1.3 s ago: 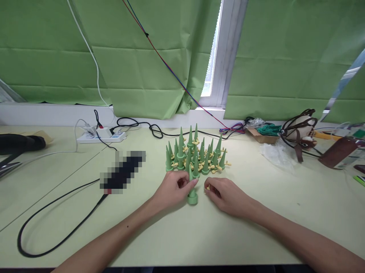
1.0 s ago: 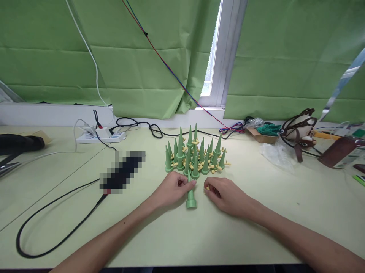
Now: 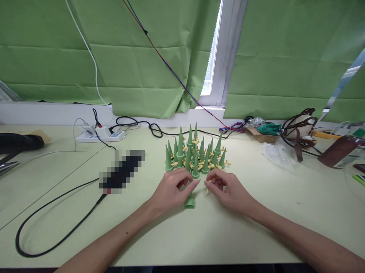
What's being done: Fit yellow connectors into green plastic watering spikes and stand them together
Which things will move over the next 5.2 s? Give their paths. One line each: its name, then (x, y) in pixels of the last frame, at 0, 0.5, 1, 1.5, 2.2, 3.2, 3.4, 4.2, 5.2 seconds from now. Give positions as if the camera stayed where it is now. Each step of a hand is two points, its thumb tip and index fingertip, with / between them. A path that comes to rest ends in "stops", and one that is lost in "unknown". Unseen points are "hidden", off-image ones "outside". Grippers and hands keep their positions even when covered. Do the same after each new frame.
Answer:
green plastic watering spike: (189, 200) (189, 200) (189, 200) (189, 198) (189, 198) (193, 195) (193, 195) (194, 194) (197, 188)
yellow plastic connector: (208, 188) (205, 188) (203, 187) (204, 183) (203, 185) (200, 198) (200, 198) (201, 196) (202, 190)
left hand: (197, 180)/(191, 187) (201, 188)/(202, 192) (198, 186)/(201, 192) (195, 181)/(181, 193) (194, 188)/(181, 197) (201, 187)/(188, 195) (202, 189)/(189, 196) (203, 182)/(191, 192) (199, 186)/(192, 193)
right hand: (207, 182)/(208, 185) (204, 182)/(209, 186) (203, 183)/(207, 191) (206, 179)/(210, 188) (206, 183)/(208, 191) (203, 197)/(208, 203) (203, 196)/(208, 202) (205, 193)/(209, 201) (200, 185)/(208, 196)

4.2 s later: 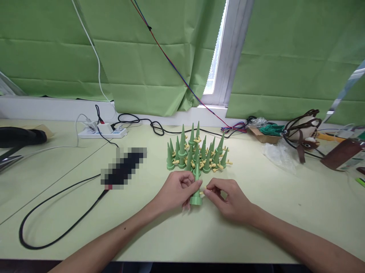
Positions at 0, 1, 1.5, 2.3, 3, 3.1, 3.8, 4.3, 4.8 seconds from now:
green plastic watering spike: (196, 192) (199, 187) (201, 181) (203, 191) (204, 183) (205, 186) (207, 181) (204, 186) (202, 186)
yellow plastic connector: (202, 194) (204, 188) (206, 183) (208, 183) (210, 184) (211, 183) (213, 176) (210, 182) (208, 185)
left hand: (205, 181)/(193, 191) (201, 184)/(193, 192) (196, 178)/(194, 184) (205, 180)/(197, 197) (204, 191)/(197, 190) (201, 189)/(201, 189) (201, 180)/(200, 176) (208, 182)/(201, 193) (206, 187)/(201, 194)
right hand: (207, 192)/(211, 200) (202, 184)/(210, 195) (206, 177)/(212, 188) (211, 179)/(212, 187) (210, 178)/(213, 189) (210, 179)/(212, 190) (214, 174)/(216, 184) (213, 180)/(214, 190) (210, 181)/(211, 191)

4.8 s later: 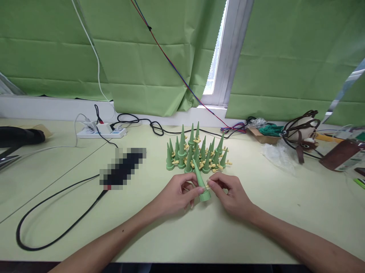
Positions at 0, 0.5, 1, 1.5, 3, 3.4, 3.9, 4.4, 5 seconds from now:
green plastic watering spike: (202, 186) (202, 188) (203, 185) (209, 183) (207, 193) (206, 187) (205, 184) (202, 184) (202, 187)
yellow plastic connector: (208, 185) (207, 187) (208, 183) (213, 176) hidden (211, 181) (210, 182) (208, 185) (208, 187)
left hand: (206, 187)/(201, 194) (203, 193)/(194, 198) (202, 189)/(204, 184) (203, 179)/(200, 199) (198, 192)/(207, 191) (199, 190)/(200, 188) (206, 181)/(201, 195) (209, 195)/(202, 196) (206, 197)/(195, 198)
right hand: (209, 181)/(211, 191) (206, 182)/(212, 192) (209, 178)/(213, 189) (214, 175)/(214, 184) (209, 181)/(214, 193) (213, 179)/(215, 191) (214, 179)/(213, 188) (210, 181)/(211, 191) (209, 182)/(210, 190)

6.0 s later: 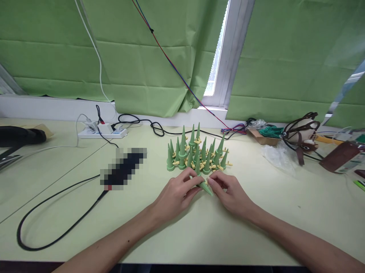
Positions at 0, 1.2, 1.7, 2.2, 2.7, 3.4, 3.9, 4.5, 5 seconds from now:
yellow plastic connector: (207, 181) (211, 185) (210, 186) (210, 186) (209, 187) (208, 189) (208, 189) (208, 191) (206, 197)
left hand: (197, 186)/(205, 183) (206, 189)/(199, 190) (200, 190)/(208, 186) (200, 185)/(201, 183) (206, 182)/(196, 197) (206, 188)/(202, 197) (203, 190)/(203, 196) (205, 183)/(204, 188) (206, 183)/(203, 198)
right hand: (209, 179)/(211, 189) (212, 180)/(215, 191) (212, 180)/(220, 195) (215, 177)/(218, 191) (212, 184)/(213, 192) (210, 186)/(219, 198) (208, 186)/(222, 197) (204, 194)/(219, 200) (203, 198)/(216, 204)

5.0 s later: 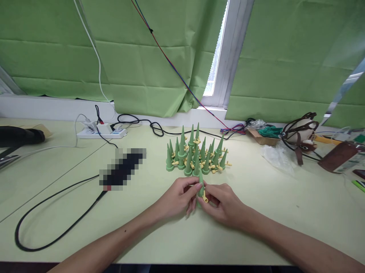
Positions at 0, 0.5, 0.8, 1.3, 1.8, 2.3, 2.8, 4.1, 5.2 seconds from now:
green plastic watering spike: (201, 187) (201, 188) (201, 187) (198, 191) (192, 198) (189, 199) stops
yellow plastic connector: (205, 197) (204, 199) (204, 198) (203, 194) (198, 197) stops
yellow plastic connector: (214, 171) (214, 171) (214, 171) (214, 171) (215, 172) (214, 172) (214, 172) (211, 174) (203, 184)
left hand: (205, 183)/(202, 198) (205, 184)/(202, 198) (205, 183)/(202, 198) (203, 181)/(198, 184) (193, 187)/(191, 183) (194, 185)/(192, 187) (178, 177)/(176, 177) (184, 175)/(183, 181) (198, 188)/(201, 192)
right hand: (202, 198)/(215, 204) (201, 200)/(212, 206) (201, 200)/(212, 206) (203, 194)/(215, 201) (218, 174)/(215, 172) (219, 175)/(213, 172) (219, 174)/(214, 173) (210, 175)/(211, 177) (205, 184)/(202, 186)

